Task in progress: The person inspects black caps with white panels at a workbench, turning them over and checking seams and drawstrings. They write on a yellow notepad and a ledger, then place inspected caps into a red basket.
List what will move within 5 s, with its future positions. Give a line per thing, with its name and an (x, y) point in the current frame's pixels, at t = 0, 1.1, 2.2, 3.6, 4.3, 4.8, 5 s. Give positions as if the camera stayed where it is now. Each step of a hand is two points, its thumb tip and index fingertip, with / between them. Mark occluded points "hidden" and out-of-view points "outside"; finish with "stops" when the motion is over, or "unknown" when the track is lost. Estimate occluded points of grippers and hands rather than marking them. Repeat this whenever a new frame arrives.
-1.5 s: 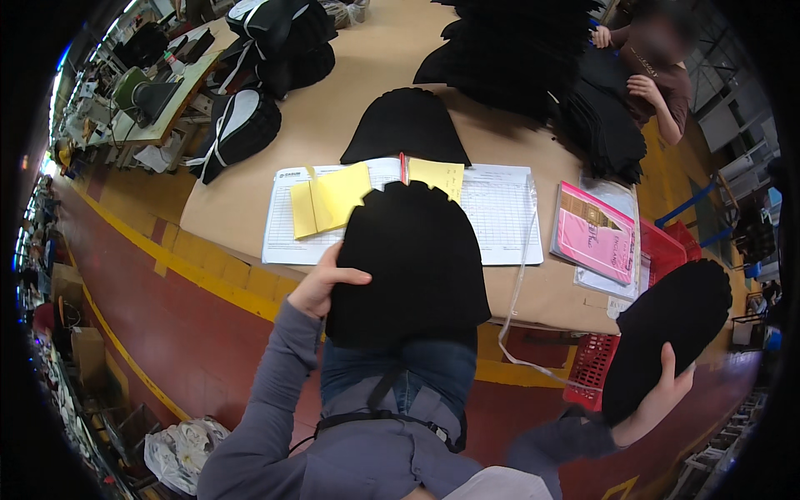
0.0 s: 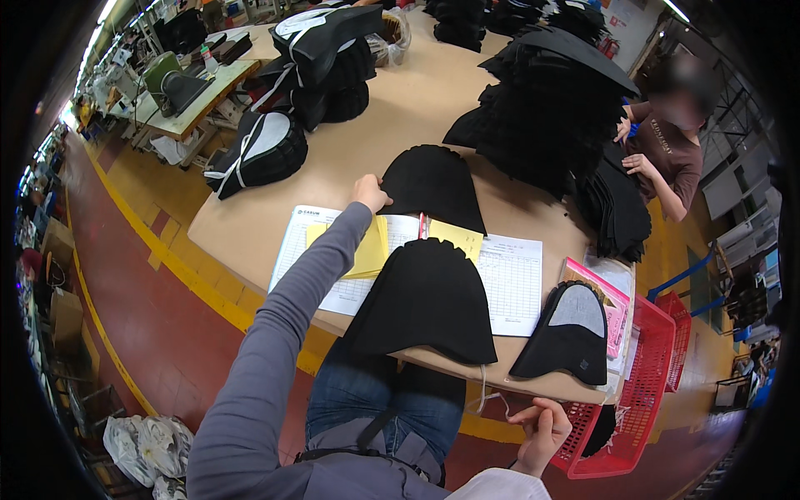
black fabric piece with grey panel: hidden hidden (451, 346) (469, 361) (583, 375) (660, 365) (579, 336)
white tying ribbon: (495, 397) (483, 388) hidden hidden hidden (527, 424) (493, 419)
left hand: (390, 202)/(379, 184) (393, 198)/(389, 174) (409, 345)/(404, 322) (437, 374)/(429, 340) (532, 388)/(539, 371) (517, 380)/(526, 373) (503, 382)/(510, 376)
right hand: (546, 410)/(533, 400) (509, 389)/(495, 382) (485, 370)/(498, 352) (488, 375)/(503, 358) (621, 385)/(636, 371) (639, 371)/(660, 359) (553, 332)/(560, 324)

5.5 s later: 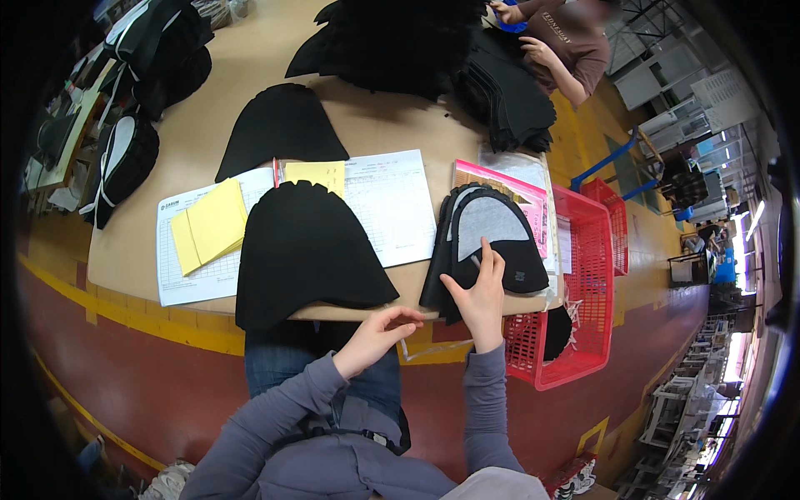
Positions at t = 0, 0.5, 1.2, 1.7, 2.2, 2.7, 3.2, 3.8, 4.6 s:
white tying ribbon: (431, 349) (417, 341) (397, 329) stops
left hand: (413, 327)/(422, 319) (442, 326)/(441, 302) (454, 298)/(459, 289) (453, 297)/(458, 288) (443, 296)/(449, 289) outside outside outside outside
right hand: (449, 276)/(486, 239) (463, 256)/(476, 247) (470, 309)/(471, 289) (471, 318)/(479, 298) (444, 318)/(447, 299) (457, 295)/(455, 288) (452, 289)/(450, 289) (452, 289)/(449, 289) (462, 291)/(458, 292)

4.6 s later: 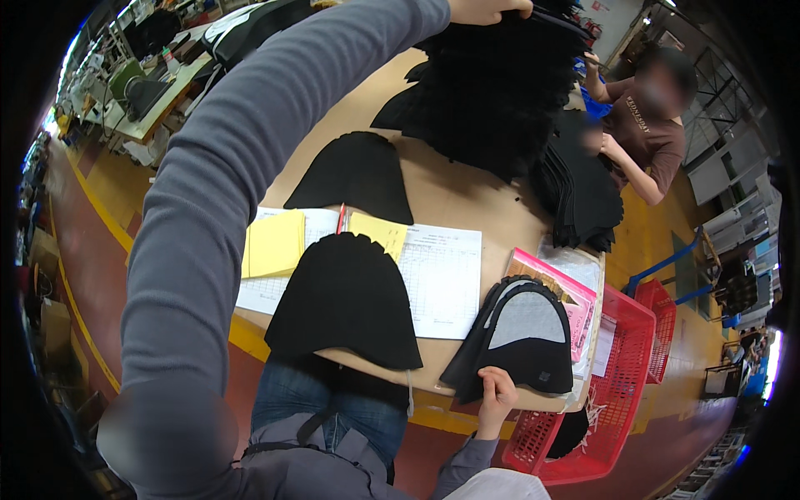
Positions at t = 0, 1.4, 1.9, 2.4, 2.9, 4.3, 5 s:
few black notched fabric pieces: hidden hidden hidden hidden (587, 188) (355, 317) (358, 338)
white tying ribbon: (410, 397) (410, 397) (410, 397) (459, 427) (465, 413) (404, 431) hidden
left hand: (504, 8)/(521, 15) (482, 14)/(511, 14) (487, 33)/(518, 24) (379, 332)/(387, 325) (378, 359)/(391, 355) unknown
right hand: (486, 375)/(482, 374) (478, 376)/(476, 375) (487, 371)/(483, 371) (560, 231)/(575, 218) (592, 203)/(594, 199) (416, 431)/(407, 402) (407, 380)/(418, 365)

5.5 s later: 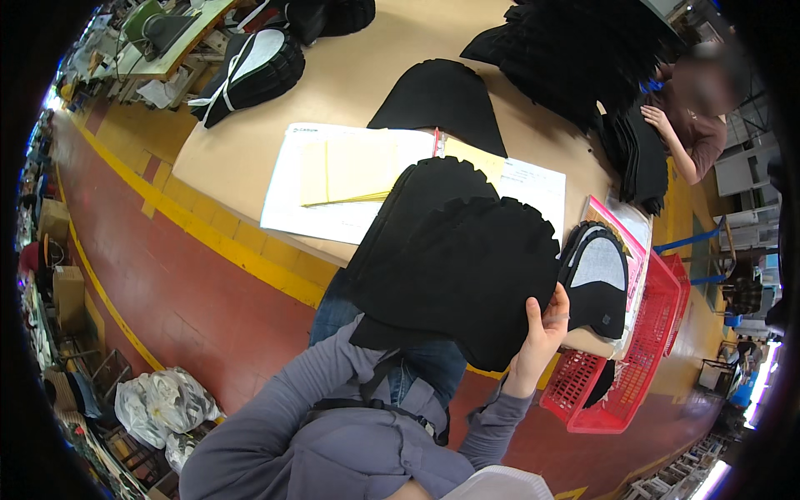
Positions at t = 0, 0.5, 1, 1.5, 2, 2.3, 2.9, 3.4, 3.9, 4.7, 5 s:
thick stack of black fabric pieces: (419, 200) (419, 200) (419, 200) (419, 200) (419, 200) (444, 233) (467, 306) (479, 311) (489, 266) stops
few black notched fabric pieces: (472, 281) (486, 293) (475, 312) (460, 232) (445, 234) (449, 231) hidden hidden hidden hidden hidden
white tying ribbon: hidden hidden hidden (498, 343) (497, 341) (492, 345) (487, 258) (540, 235) (533, 233) (533, 308) (531, 320)
right hand: (531, 299)/(551, 280) (542, 330)/(556, 311) (531, 318)/(554, 294) (518, 245)/(542, 215) (508, 270)/(520, 257) (492, 268)/(512, 256) (506, 294)/(528, 271) (534, 277)/(542, 265) (512, 271)/(531, 260) (554, 263)/(581, 254) (500, 287)/(525, 269)

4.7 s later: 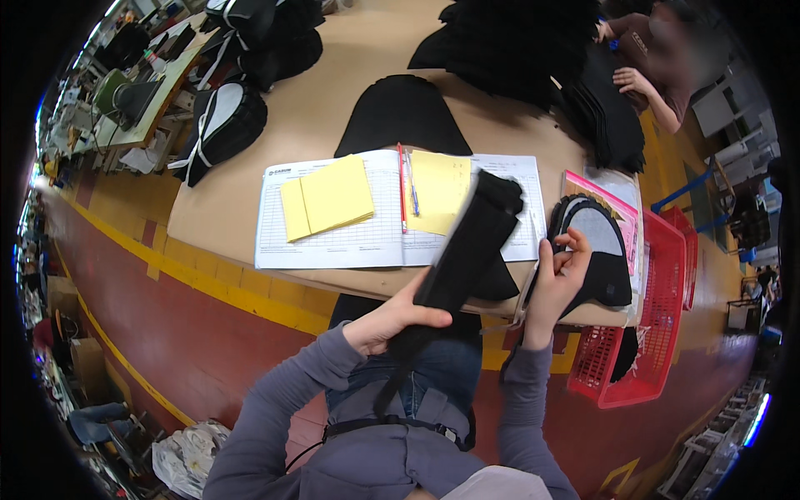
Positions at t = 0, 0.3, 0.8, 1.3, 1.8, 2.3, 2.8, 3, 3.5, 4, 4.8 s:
thick stack of black fabric pieces: (465, 260) (457, 261) (464, 269) (479, 272) (483, 277) (486, 278) (483, 280) stops
white tying ribbon: (525, 294) (523, 307) (535, 260) (517, 318) hidden hidden hidden hidden (497, 301) stops
left hand: (449, 321)/(451, 280) (444, 318)/(449, 297) (441, 321)/(451, 310) (448, 327)/(454, 309) (449, 333)/(455, 311) (452, 343)/(458, 313) (451, 346)/(458, 316) (447, 347)/(456, 316) (442, 345)/(453, 315) (448, 348)/(457, 317) (452, 348)/(459, 316)
right hand: (539, 245)/(565, 230) (484, 281)/(506, 257) (487, 286)/(501, 273) (486, 290)/(506, 296) (508, 290)/(516, 285) (510, 284)/(516, 283) (502, 281)/(508, 282) (482, 281)/(494, 281) (490, 280)/(496, 267) (482, 280)/(496, 270) (479, 279)/(504, 269)

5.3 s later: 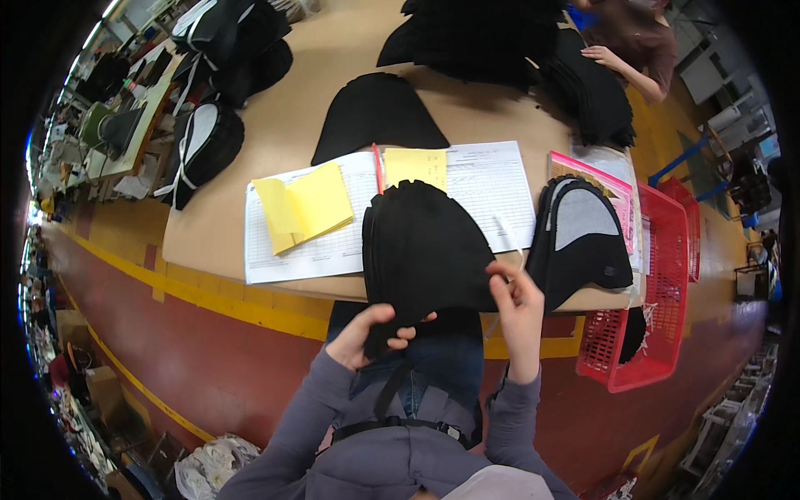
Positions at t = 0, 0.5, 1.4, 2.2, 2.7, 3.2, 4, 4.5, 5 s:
thick stack of black fabric pieces: (425, 252) (553, 287) (610, 240) (600, 271) (495, 258) (505, 255) (505, 266) (519, 285) (538, 310)
small stack of black pieces with grey panels: (542, 231) (542, 231) (556, 211) (598, 244) hidden hidden (490, 218) (459, 236) (459, 236)
white tying ribbon: (512, 250) (512, 258) (512, 273) hidden hidden hidden hidden hidden hidden
left hand: (397, 311)/(428, 302) (465, 348)/(421, 243) (570, 281)/(550, 241) (576, 316)/(563, 264) (460, 305)/(455, 224) (466, 307)/(464, 231) (468, 314)/(451, 259) (450, 277)/(426, 219) (498, 303)/(514, 284)
right hand: (484, 288)/(489, 268) (524, 354)/(556, 319) (643, 256)/(646, 232) (601, 287)/(607, 263) (521, 294)/(550, 251) (518, 305)/(549, 261) (532, 302)/(576, 252) (536, 321)/(556, 283) (566, 317)/(572, 286)

